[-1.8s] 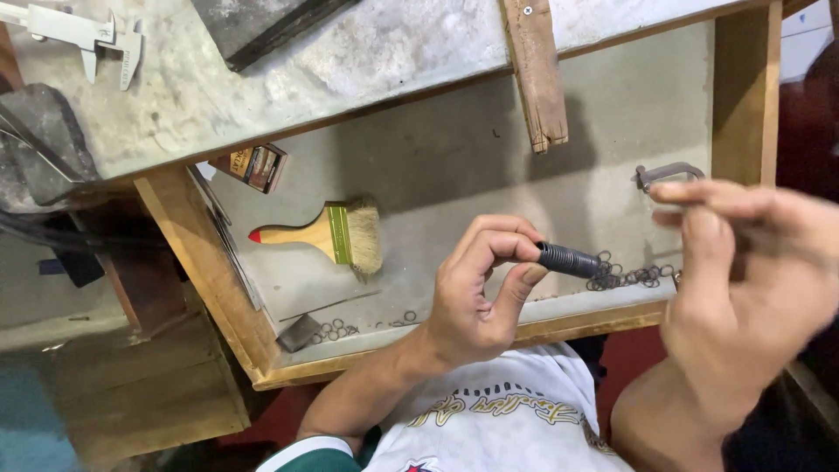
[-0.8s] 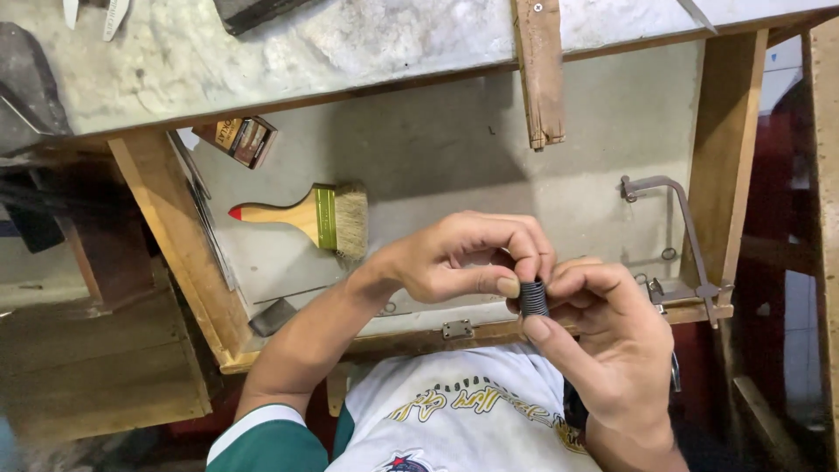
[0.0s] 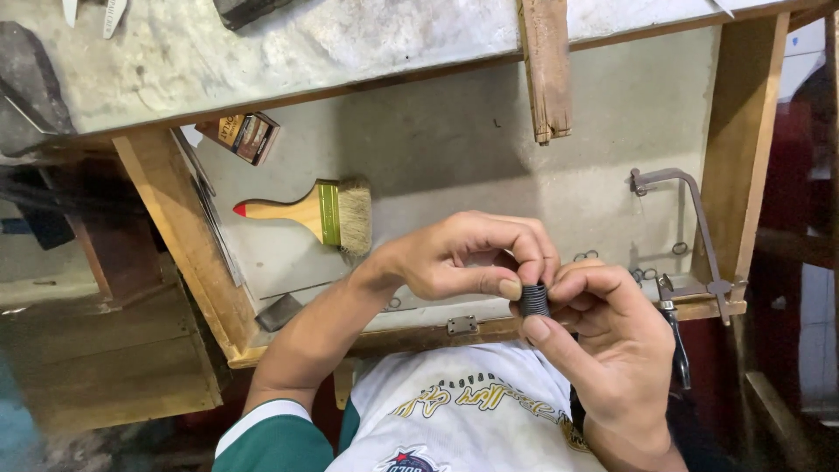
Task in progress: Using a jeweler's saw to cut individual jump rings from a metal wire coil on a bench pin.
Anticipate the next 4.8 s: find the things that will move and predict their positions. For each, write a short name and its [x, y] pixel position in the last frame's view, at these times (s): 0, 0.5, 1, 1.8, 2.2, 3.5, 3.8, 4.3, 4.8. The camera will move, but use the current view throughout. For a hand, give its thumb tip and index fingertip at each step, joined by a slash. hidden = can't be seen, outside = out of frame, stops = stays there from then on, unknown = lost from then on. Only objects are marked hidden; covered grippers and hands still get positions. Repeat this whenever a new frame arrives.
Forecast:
dark wire coil: [534, 300] [539, 288] [539, 284] [555, 273] [550, 259] [534, 150] [543, 150] stops
left hand: [513, 284]/[527, 289] [532, 264]/[531, 272] [536, 261]/[535, 270] [517, 168]/[516, 163] [415, 3]/outside [522, 148]/[527, 126] [531, 152]/[530, 118] [534, 149]/[533, 120] [531, 145]/[530, 137]
right hand: [532, 323]/[561, 296] [544, 295]/[561, 273] [545, 290]/[561, 267] [561, 282]/[575, 259] [564, 270]/[575, 249] [528, 162]/[557, 152] [542, 148]/[566, 141] stops

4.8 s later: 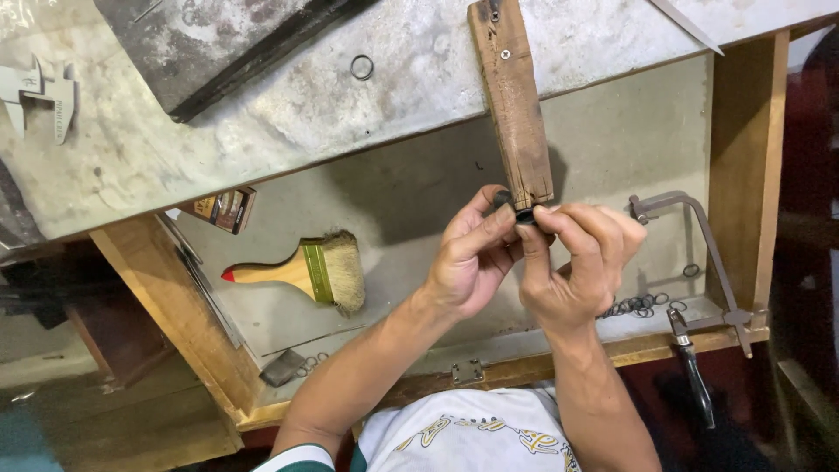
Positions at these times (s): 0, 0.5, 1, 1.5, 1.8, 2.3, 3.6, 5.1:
dark wire coil: [522, 211] [523, 211] [520, 209] [521, 210] [509, 194] [521, 209] stops
jeweler's saw: [722, 275] [722, 275] [722, 275] [763, 298] [655, 268] [604, 227] [549, 270] [541, 276]
left hand: [511, 210]/[510, 196] [513, 212]/[508, 183] [508, 216]/[501, 183] [508, 216]/[507, 177] [508, 212]/[502, 171] [510, 210]/[506, 171] [507, 212]/[510, 169] [505, 212]/[503, 175]
right hand: [524, 216]/[541, 207] [527, 215]/[547, 212] [653, 328]/[677, 327] [679, 351]/[700, 347] [590, 305]/[596, 274] [559, 260]/[561, 233] [532, 300]/[540, 269] [534, 323]/[551, 285]

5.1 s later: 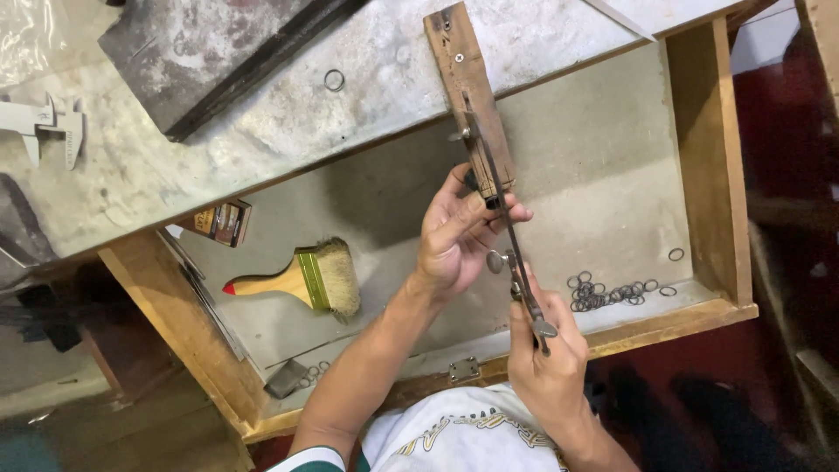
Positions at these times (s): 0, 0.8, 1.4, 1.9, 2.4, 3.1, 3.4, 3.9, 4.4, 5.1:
jeweler's saw: [518, 262] [520, 261] [523, 264] [515, 240] [520, 262] [520, 258] [519, 248] [517, 286] [460, 328] [751, 284]
left hand: [480, 204]/[477, 171] [478, 199]/[477, 172] [479, 199]/[478, 173] [482, 201]/[483, 172] [480, 200]/[482, 172] [482, 199]/[483, 173] [482, 200]/[481, 174] [486, 221]/[484, 173] [473, 266]/[474, 241] [583, 299]/[581, 277]
right hand: [514, 308]/[527, 270] [512, 288]/[510, 268] [515, 292]/[518, 256] [509, 281]/[520, 248] [513, 302]/[522, 268] [514, 299]/[523, 263] [513, 290]/[523, 257] [515, 321]/[530, 290] [499, 330]/[505, 315] [637, 343]/[668, 322]

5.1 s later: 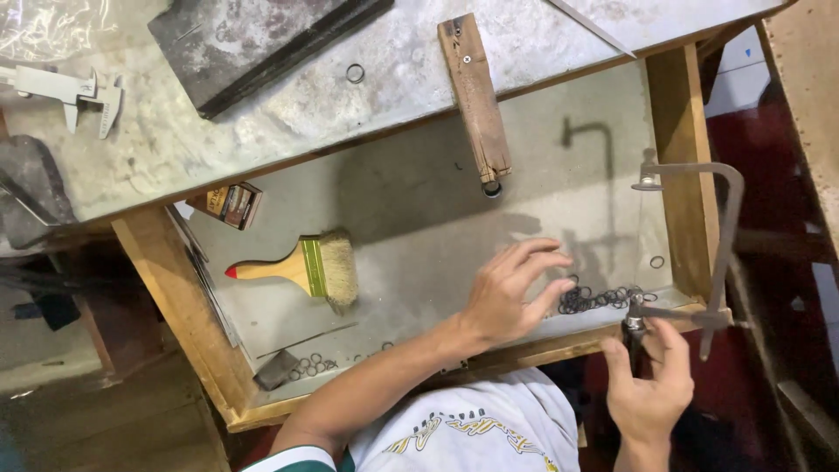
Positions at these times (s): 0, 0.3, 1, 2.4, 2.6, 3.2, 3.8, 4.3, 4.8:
dark wire coil: [492, 187] [492, 187] [492, 187] [530, 296] [529, 297] [535, 304] stops
jeweler's saw: [720, 275] [655, 250] [645, 254] stops
single dark jump ring: [355, 72] [355, 72] [398, 139] hidden hidden hidden hidden hidden hidden
left hand: [569, 284]/[567, 265] [461, 212]/[452, 195] [399, 156]/[399, 149] [498, 310]/[498, 299] [499, 310]/[498, 296] [501, 314]/[501, 302] stops
right hand: [619, 336]/[648, 318] [631, 319]/[647, 299] [493, 225]/[527, 198] [533, 299]/[529, 278] [534, 297]/[528, 279] [539, 304]/[536, 285] [536, 307]/[535, 288] stops

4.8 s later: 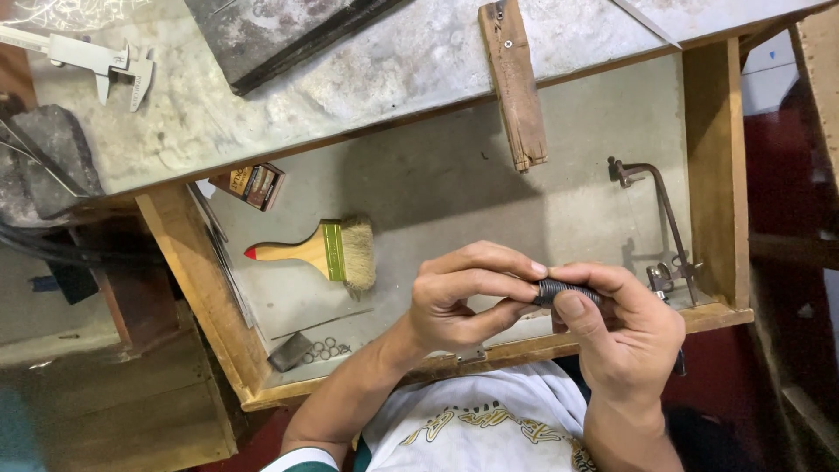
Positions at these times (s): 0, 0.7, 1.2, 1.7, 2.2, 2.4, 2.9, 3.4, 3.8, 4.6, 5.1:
dark wire coil: [568, 292] [562, 290] [560, 291] [559, 291] [557, 291] [554, 290] [551, 285] [545, 277] [548, 279] [562, 266] [564, 269]
thin metal needle file: [642, 21] [642, 21] [642, 21] [642, 21] [642, 21] [642, 21] [642, 21] [625, 11] [618, 42] [663, 373] [667, 379]
left hand: [532, 297]/[535, 290] [526, 293]/[531, 289] [525, 295]/[529, 291] [524, 294]/[527, 292] [522, 294]/[526, 290] [522, 294]/[525, 290] [520, 288]/[520, 284] [513, 283]/[511, 277] [518, 284]/[514, 275] [538, 275]/[539, 266] [543, 280]/[542, 271]
right hand: [566, 294]/[563, 276] [561, 294]/[561, 276] [559, 292]/[561, 277] [558, 291]/[560, 277] [558, 290]/[559, 275] [560, 290]/[558, 275] [649, 193]/[634, 187] [650, 49]/[651, 14] [660, 101]/[662, 95] [568, 291]/[591, 306] [566, 289]/[589, 305]

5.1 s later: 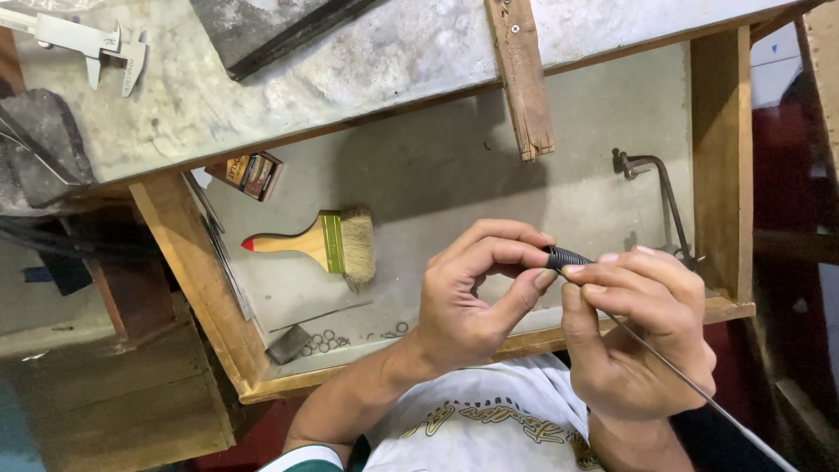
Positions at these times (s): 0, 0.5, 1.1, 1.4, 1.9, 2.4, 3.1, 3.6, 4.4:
dark wire coil: [570, 261] [570, 261] [567, 259] [562, 256] [560, 258] [559, 260] [539, 287] [523, 327] [522, 331]
thin metal needle file: [682, 375] [683, 376] [681, 374] [675, 367] [687, 355] [737, 291] [656, 40] stops
left hand: [548, 273]/[546, 263] [546, 273]/[547, 264] [545, 269]/[546, 260] [541, 268]/[541, 262] [542, 267]/[542, 264] [534, 261]/[532, 253] [515, 280]/[515, 273] [501, 315]/[512, 308] [499, 315]/[510, 310]
right hand: [571, 282]/[595, 298] [569, 280]/[593, 297] [566, 272]/[588, 292] [558, 274]/[574, 287] [559, 273]/[576, 291] [630, 244]/[638, 245] [619, 117]/[640, 98] [530, 333]/[550, 311] [525, 333]/[544, 318]

